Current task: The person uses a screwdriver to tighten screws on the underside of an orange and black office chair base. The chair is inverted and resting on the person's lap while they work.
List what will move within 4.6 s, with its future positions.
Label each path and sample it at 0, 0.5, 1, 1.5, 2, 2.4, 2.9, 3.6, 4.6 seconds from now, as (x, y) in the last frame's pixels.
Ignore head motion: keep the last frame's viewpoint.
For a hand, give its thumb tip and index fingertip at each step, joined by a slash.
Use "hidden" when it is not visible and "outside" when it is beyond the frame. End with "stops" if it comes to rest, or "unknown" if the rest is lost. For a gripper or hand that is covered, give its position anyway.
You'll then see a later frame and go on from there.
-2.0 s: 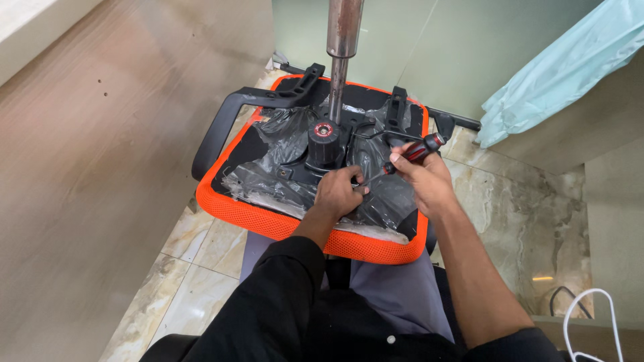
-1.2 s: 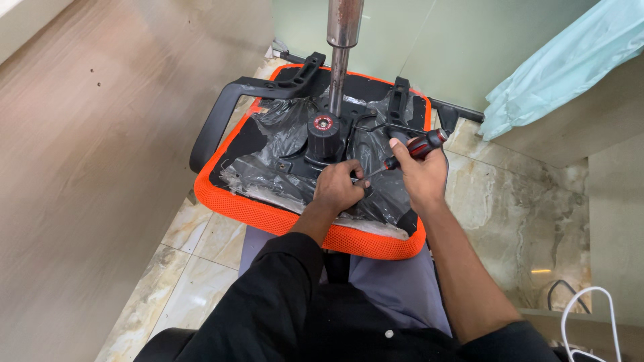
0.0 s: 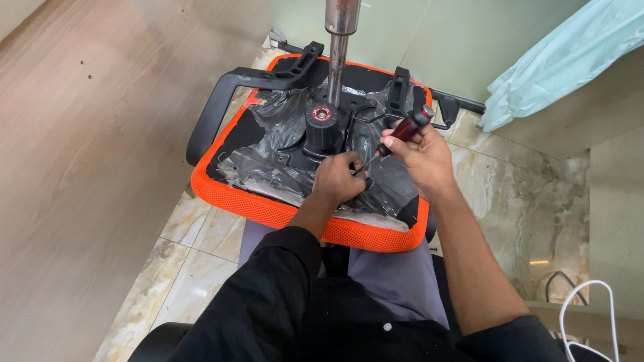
red and black screwdriver: (401, 135) (408, 140) (408, 134) (409, 141) (406, 129) (402, 133) (404, 135) (414, 145) (413, 143)
right hand: (387, 140)/(396, 126) (393, 145)/(404, 134) (387, 136)/(401, 134) (389, 141)/(401, 139) (394, 133)/(403, 117) (392, 142)/(397, 124) (398, 139)/(404, 124) (395, 142)/(404, 139) (395, 139)/(404, 136)

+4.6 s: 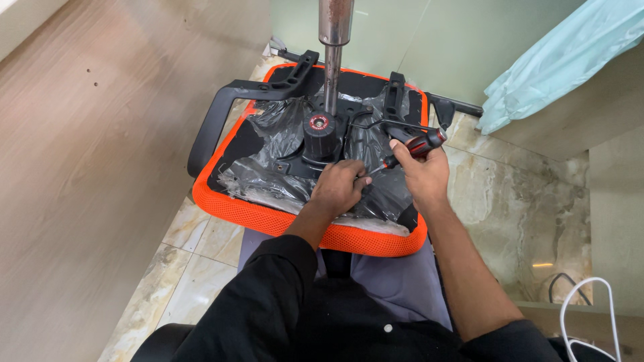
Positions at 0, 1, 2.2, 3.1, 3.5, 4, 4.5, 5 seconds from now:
red and black screwdriver: (412, 150) (412, 148) (401, 142) (409, 147) (411, 151) (407, 152) stops
right hand: (394, 146)/(402, 143) (389, 142)/(399, 142) (389, 148)/(400, 133) (402, 148)/(411, 139) (397, 151)/(402, 146) (390, 156)/(396, 144) (385, 156)/(393, 138) (390, 156)/(396, 137)

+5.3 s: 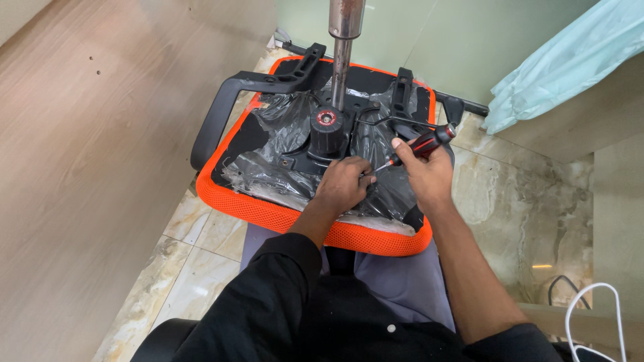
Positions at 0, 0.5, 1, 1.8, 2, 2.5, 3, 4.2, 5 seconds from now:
right hand: (396, 147)/(404, 143) (395, 146)/(403, 141) (402, 150)/(405, 139) (399, 144)/(408, 144) (403, 150)/(411, 133) (399, 145)/(410, 136) (402, 150)/(412, 141) (398, 142)/(408, 131) (405, 150)/(409, 127)

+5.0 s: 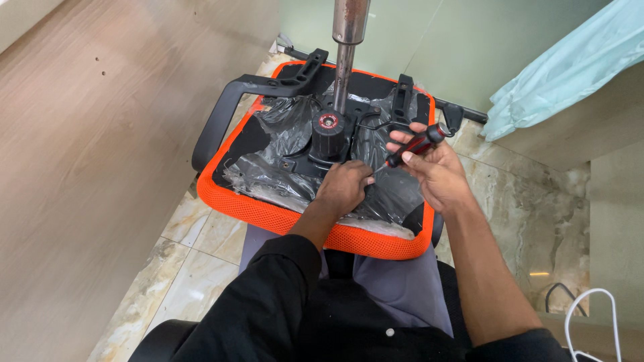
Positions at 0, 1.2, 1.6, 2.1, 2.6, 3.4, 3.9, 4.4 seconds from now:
right hand: (405, 154)/(408, 132) (395, 150)/(403, 148) (396, 154)/(403, 139) (395, 155)/(403, 143) (399, 152)/(405, 137) (396, 157)/(399, 143) (399, 155)/(406, 139) (406, 152)/(413, 138)

